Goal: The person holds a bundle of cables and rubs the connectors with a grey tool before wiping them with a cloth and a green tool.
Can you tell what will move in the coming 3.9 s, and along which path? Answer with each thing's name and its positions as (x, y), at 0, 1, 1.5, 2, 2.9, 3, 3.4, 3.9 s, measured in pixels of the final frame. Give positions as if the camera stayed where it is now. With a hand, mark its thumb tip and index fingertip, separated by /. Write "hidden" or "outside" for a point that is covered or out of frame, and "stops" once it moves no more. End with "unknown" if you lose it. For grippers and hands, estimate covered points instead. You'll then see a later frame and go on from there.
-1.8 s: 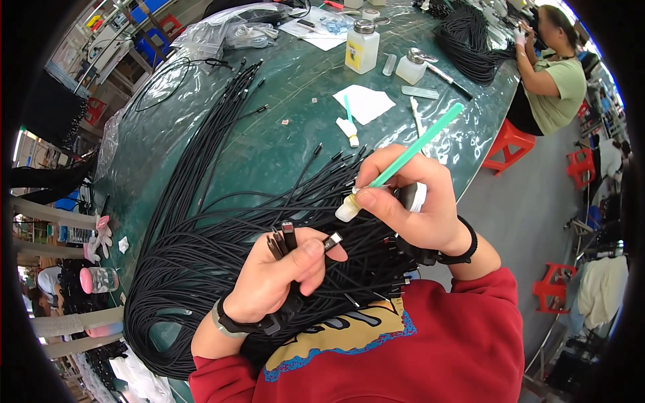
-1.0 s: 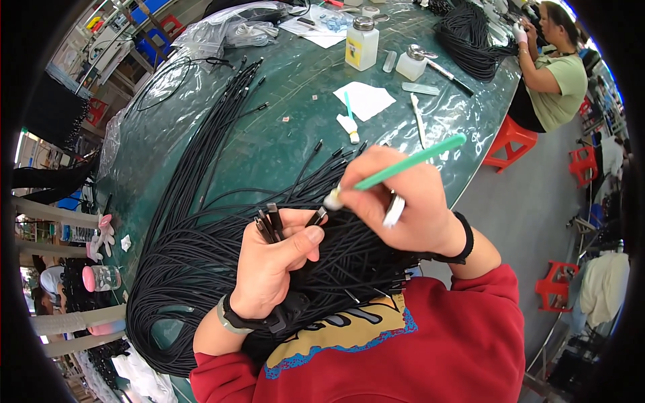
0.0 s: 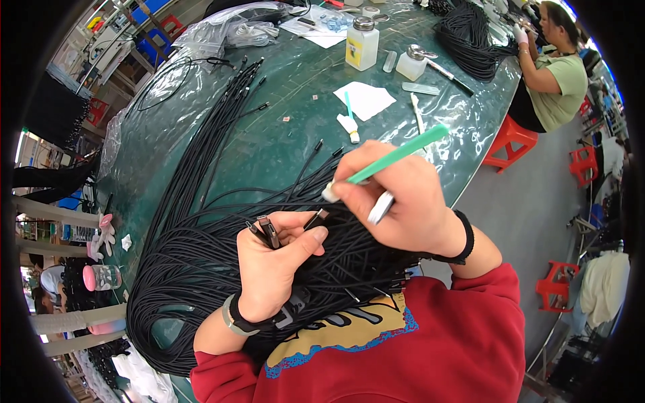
bunch of black cables with connectors: (269, 234) (275, 227) (280, 230) (277, 219) (278, 219) (279, 222) stops
green stick brush with yellowish tip: (388, 161) (392, 156) (379, 145) (386, 135) (396, 118) stops
green stick tool with white cloth: (351, 116) (351, 116) (351, 116) (351, 116) (336, 127) (347, 140) (345, 139) (353, 142)
flat grey buffing file: (381, 208) (392, 196) (395, 169) (378, 113) (352, 159) (361, 163) (359, 166) (365, 173)
left hand: (320, 234)/(314, 217) (303, 214)/(323, 229) (311, 213)/(328, 223) (307, 212)/(326, 205) (307, 212)/(324, 198) (307, 213)/(324, 202) stops
right hand: (344, 187)/(347, 176) (341, 192)/(342, 181) (346, 176)/(345, 168) (376, 126)/(386, 120) (312, 177)/(320, 160) (314, 180)/(324, 165) (319, 182)/(329, 172) (325, 176)/(332, 161)

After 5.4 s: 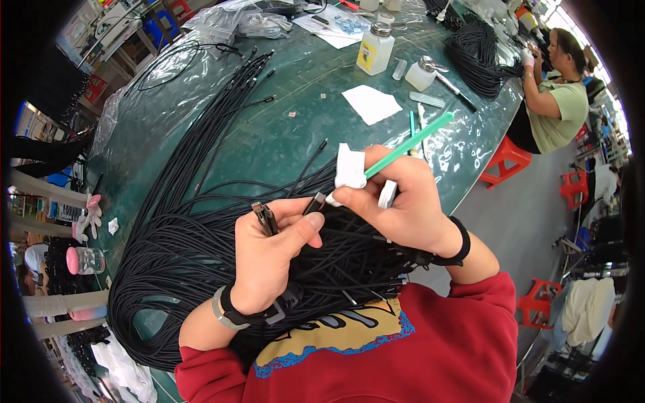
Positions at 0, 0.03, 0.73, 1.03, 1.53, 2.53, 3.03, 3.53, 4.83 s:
bunch of black cables with connectors: (267, 220) (267, 220) (269, 219) (271, 216) (274, 220) (270, 213) (268, 209) (276, 211) (296, 242)
green stick tool with white cloth: (384, 162) (384, 164) (381, 165) (380, 163) (391, 147) (368, 139) (373, 141) (371, 118) (368, 128)
flat grey buffing file: (387, 194) (385, 198) (377, 201) (381, 197) (397, 177) (374, 169) (382, 167) (378, 138) (314, 158)
left hand: (316, 219)/(316, 203) (315, 219)/(316, 204) (304, 206)/(322, 212) (302, 203)/(321, 227) (308, 206)/(328, 219) unknown
right hand: (338, 192)/(344, 177) (337, 193)/(343, 177) (333, 194)/(340, 177) (338, 186)/(345, 169) (343, 180)/(356, 166) (332, 176)/(347, 170) (335, 183)/(349, 174) (351, 157)/(360, 142) (317, 177)/(312, 169)

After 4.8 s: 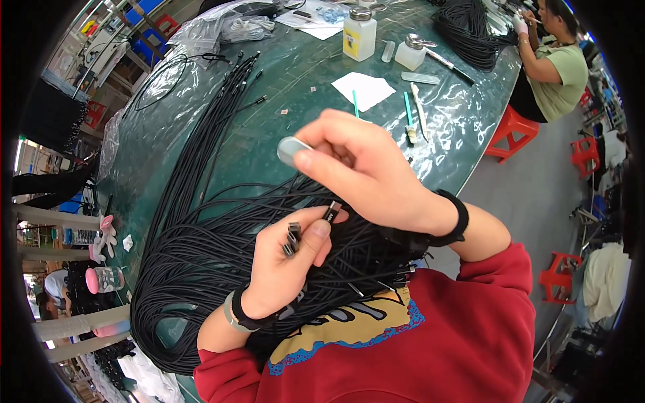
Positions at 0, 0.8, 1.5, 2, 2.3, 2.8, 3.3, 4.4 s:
bunch of black cables with connectors: (293, 240) (266, 232) (285, 208) (278, 235) (308, 256) (314, 262) (269, 243) (323, 285)
flat grey buffing file: (297, 154) (357, 196) (385, 144) (339, 191) (316, 196) (286, 171) (351, 198) (311, 196)
left hand: (324, 224)/(335, 211) (322, 226)/(322, 213) (314, 199)/(335, 194) (311, 213)/(331, 217) (338, 233)/(350, 235) (345, 242)/(354, 245) (316, 225)/(320, 214) (323, 237)/(327, 226)
right hand: (302, 173)/(297, 166) (354, 190)/(343, 182) (374, 137)/(365, 129) (345, 190)/(333, 179) (315, 196)/(304, 185) (293, 173)/(290, 163) (349, 193)/(340, 182) (311, 192)/(309, 186)

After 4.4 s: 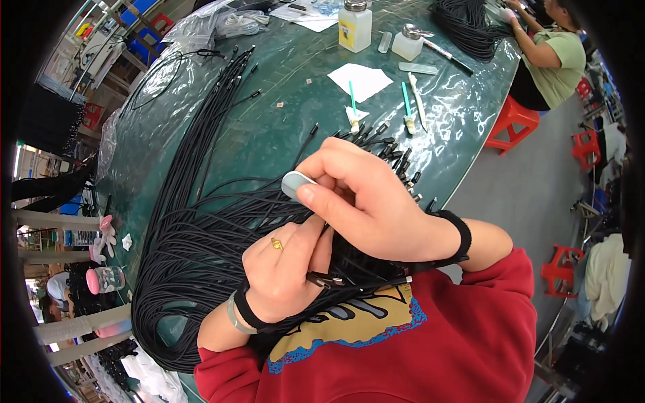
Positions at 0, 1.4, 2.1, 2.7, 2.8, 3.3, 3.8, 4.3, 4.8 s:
bunch of black cables with connectors: (319, 279) (273, 198) (293, 250) (306, 226) (290, 218) (296, 243) (301, 246) (269, 221) (311, 245)
flat grey buffing file: (303, 187) (367, 161) (297, 178) (301, 136) (333, 165) (295, 184) (277, 168) (306, 195) (302, 176)
left hand: (318, 229)/(321, 218) (293, 185)/(310, 169) (325, 227)/(329, 217) (318, 217)/(324, 213) (301, 203)/(314, 209) (315, 216)/(327, 228) (323, 222)/(333, 236) (294, 209)/(315, 236) (336, 227)/(345, 225)
right hand: (303, 184)/(302, 178) (363, 156)/(353, 149) (292, 183)/(285, 168) (306, 147)/(300, 144) (325, 154)/(317, 151) (293, 186)/(287, 175) (288, 168)/(284, 159) (308, 194)/(298, 180) (303, 176)/(301, 164)

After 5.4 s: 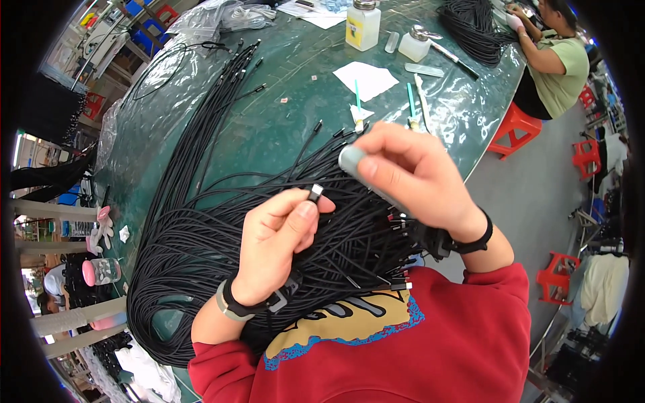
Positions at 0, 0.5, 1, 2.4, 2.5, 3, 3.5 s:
bunch of black cables with connectors: (313, 196) (302, 249) (297, 246) (329, 217) (324, 214) (324, 219) (299, 214)
flat grey buffing file: (361, 169) (319, 192) (310, 181) (297, 150) (312, 177) (332, 164) (340, 196)
left hand: (303, 200)/(321, 197) (332, 229)/(342, 220) (329, 228)/(336, 219) (329, 230)/(339, 225) (325, 228)/(335, 223) (319, 224)/(332, 231) (294, 214)/(321, 224)
right hand: (364, 164)/(354, 160) (317, 191)/(303, 177) (311, 180)/(302, 165) (309, 163)/(298, 150) (316, 176)/(306, 162) (320, 151)/(311, 143) (341, 198)/(329, 182)

